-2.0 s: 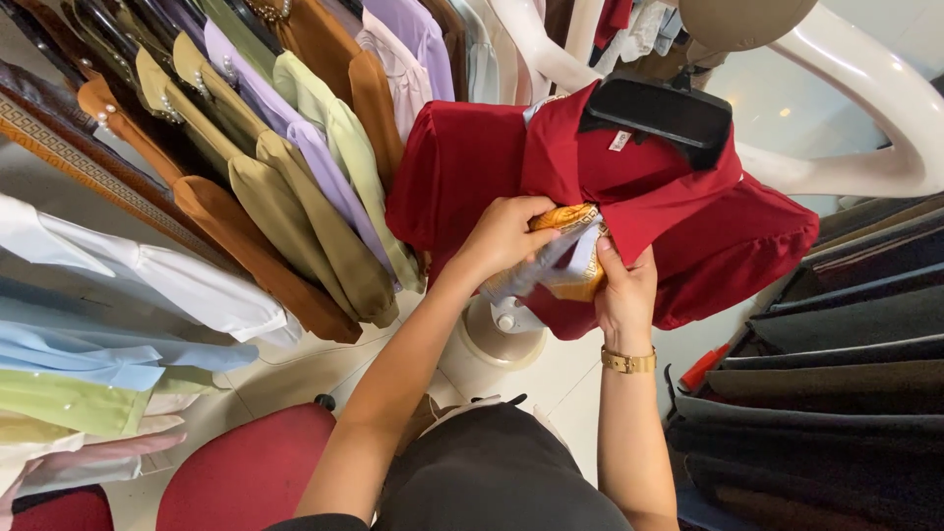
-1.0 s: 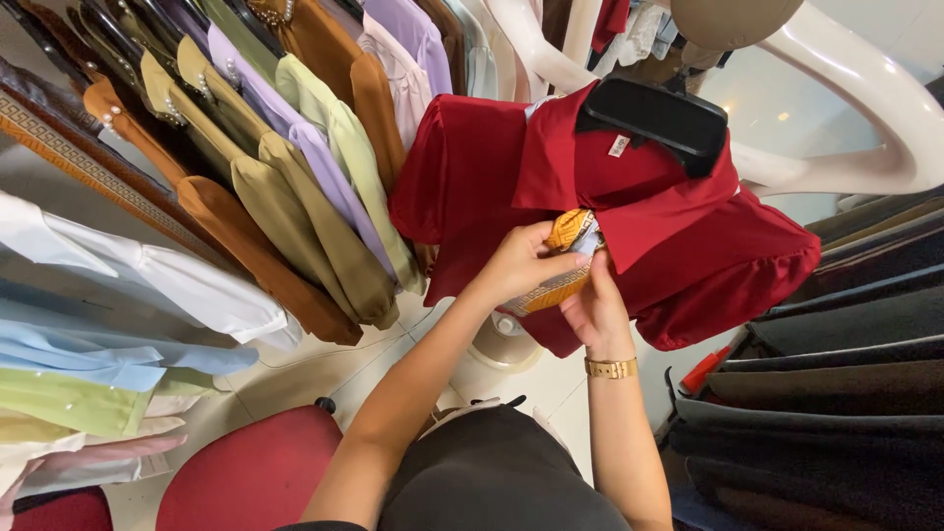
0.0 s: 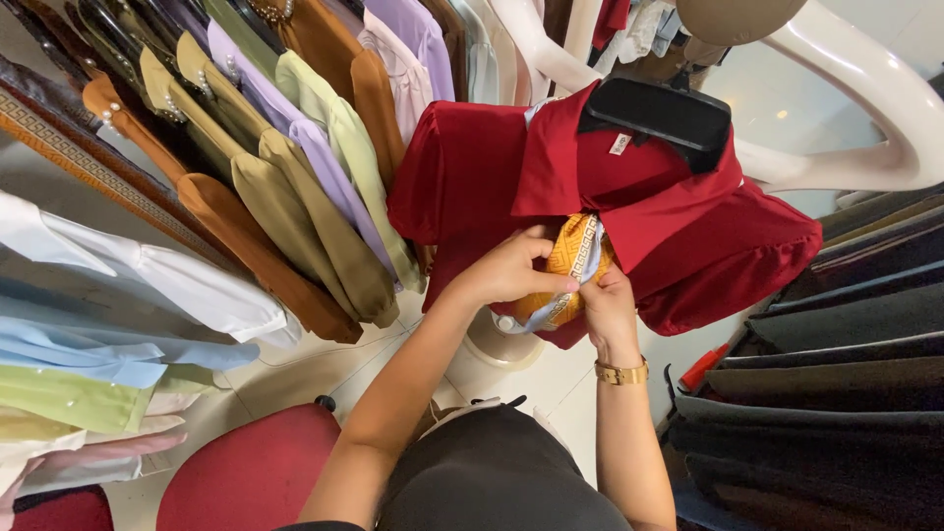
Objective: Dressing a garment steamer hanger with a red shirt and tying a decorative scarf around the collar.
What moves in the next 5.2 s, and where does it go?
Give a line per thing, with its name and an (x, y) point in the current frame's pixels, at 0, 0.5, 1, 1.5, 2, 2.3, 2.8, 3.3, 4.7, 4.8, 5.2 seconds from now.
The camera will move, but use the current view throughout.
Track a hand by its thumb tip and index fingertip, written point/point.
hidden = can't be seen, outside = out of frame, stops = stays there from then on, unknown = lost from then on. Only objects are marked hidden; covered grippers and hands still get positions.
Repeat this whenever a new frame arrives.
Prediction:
yellow patterned scarf with pale blue border: (572, 265) (573, 259) (577, 249) (568, 244) (566, 243) (569, 243) (574, 236) (571, 235) (580, 215) (584, 214) (598, 219)
left hand: (579, 290)/(570, 270) (592, 273)/(584, 258) (581, 264)/(570, 256) (583, 251)/(574, 262) (566, 238)/(567, 235) (573, 242)/(577, 230) (578, 241)/(584, 231) (571, 237)/(572, 229) (557, 193)/(562, 190) (554, 188)/(559, 187) (546, 200)/(552, 197)
right hand: (565, 259)/(569, 253) (582, 269)/(604, 263) (583, 279)/(584, 270) (593, 232)/(584, 230) (574, 242)/(586, 251) (578, 241)/(588, 219) (583, 244)/(597, 226) (603, 241)/(613, 229) (625, 236)/(624, 232) (640, 240)/(629, 238) (672, 244)/(662, 243)

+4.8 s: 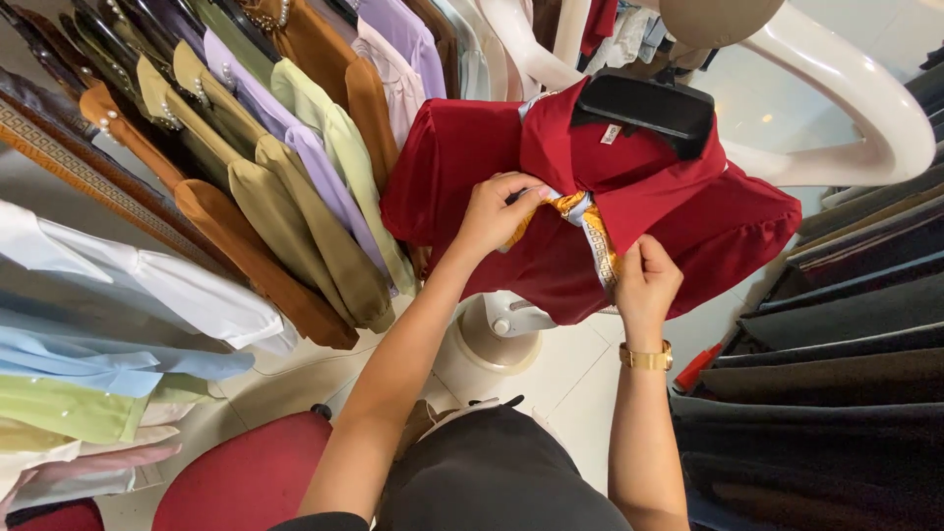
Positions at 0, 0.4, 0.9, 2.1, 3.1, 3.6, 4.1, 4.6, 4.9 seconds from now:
yellow patterned scarf with pale blue border: (575, 215) (589, 220) (596, 202) (579, 204) (587, 204) (580, 204) (587, 200) (565, 230) (565, 230)
left hand: (545, 190)/(551, 190) (538, 202)/(544, 200) (588, 199)/(582, 189) (572, 216)/(563, 184) (550, 213)/(543, 191) (515, 199)/(514, 193) (503, 185)/(504, 178) (475, 215)/(481, 205) (509, 228)/(512, 206)
right hand: (631, 240)/(621, 238) (662, 243)/(653, 242) (602, 211)/(606, 201) (602, 219)/(613, 214) (601, 220)/(627, 213) (642, 239)/(638, 219) (676, 235)/(672, 209) (643, 280)/(646, 259) (621, 256)/(624, 237)

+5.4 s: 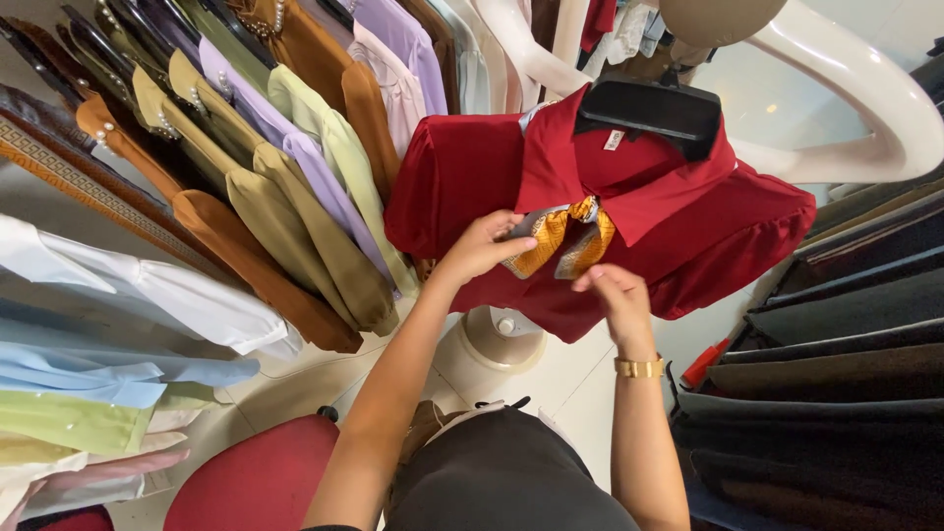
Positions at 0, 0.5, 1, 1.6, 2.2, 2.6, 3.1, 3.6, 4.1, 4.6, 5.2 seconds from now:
yellow patterned scarf with pale blue border: (565, 233) (555, 248) (553, 237) (549, 242) (557, 236) (564, 236) (565, 243) (573, 240) (571, 235) (564, 236) (578, 212)
left hand: (538, 247)/(532, 222) (541, 233)/(547, 225) (522, 212)/(525, 201) (502, 241)/(497, 230) (529, 269)/(533, 264) (574, 251)/(576, 239) (557, 249)/(556, 244) (580, 237)/(583, 230) (554, 260)/(556, 256) (508, 226)/(504, 222) (457, 193)/(458, 190)
right hand: (591, 264)/(580, 269) (572, 231)/(555, 221) (576, 228)/(576, 231) (530, 265)/(537, 281) (622, 261)/(621, 248) (596, 250)/(597, 249) (618, 261)/(621, 267) (614, 236)/(609, 232) (608, 254)/(613, 249) (590, 277)/(585, 262) (695, 247)/(684, 245)

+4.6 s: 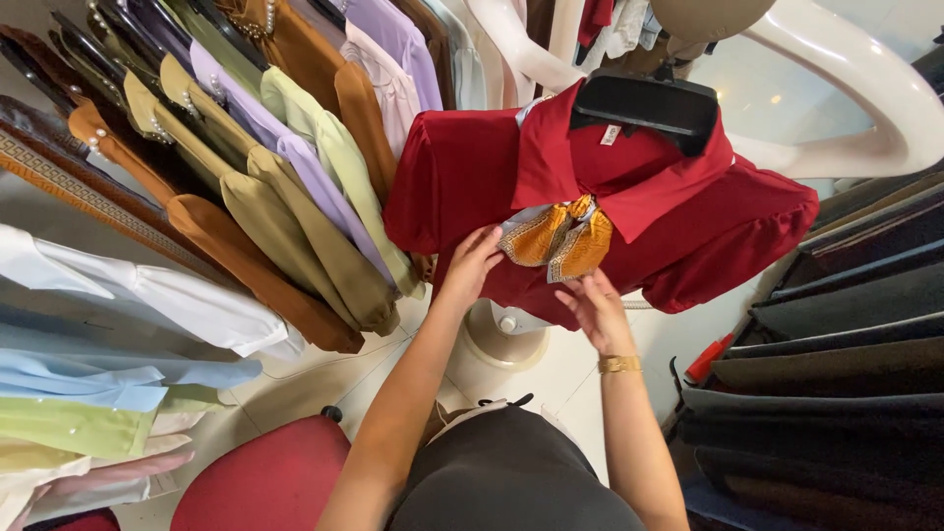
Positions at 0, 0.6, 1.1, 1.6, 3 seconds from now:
yellow patterned scarf with pale blue border: (562, 235) (575, 210) (579, 209) (568, 221) (599, 226)
left hand: (503, 226)/(500, 222) (452, 193)/(454, 191) (440, 166)/(446, 163) (468, 207)/(474, 210) (418, 409)/(389, 386)
right hand: (587, 275)/(583, 260) (693, 244)/(683, 243) (728, 239)/(716, 238) (641, 256)/(632, 259) (593, 399)/(595, 396)

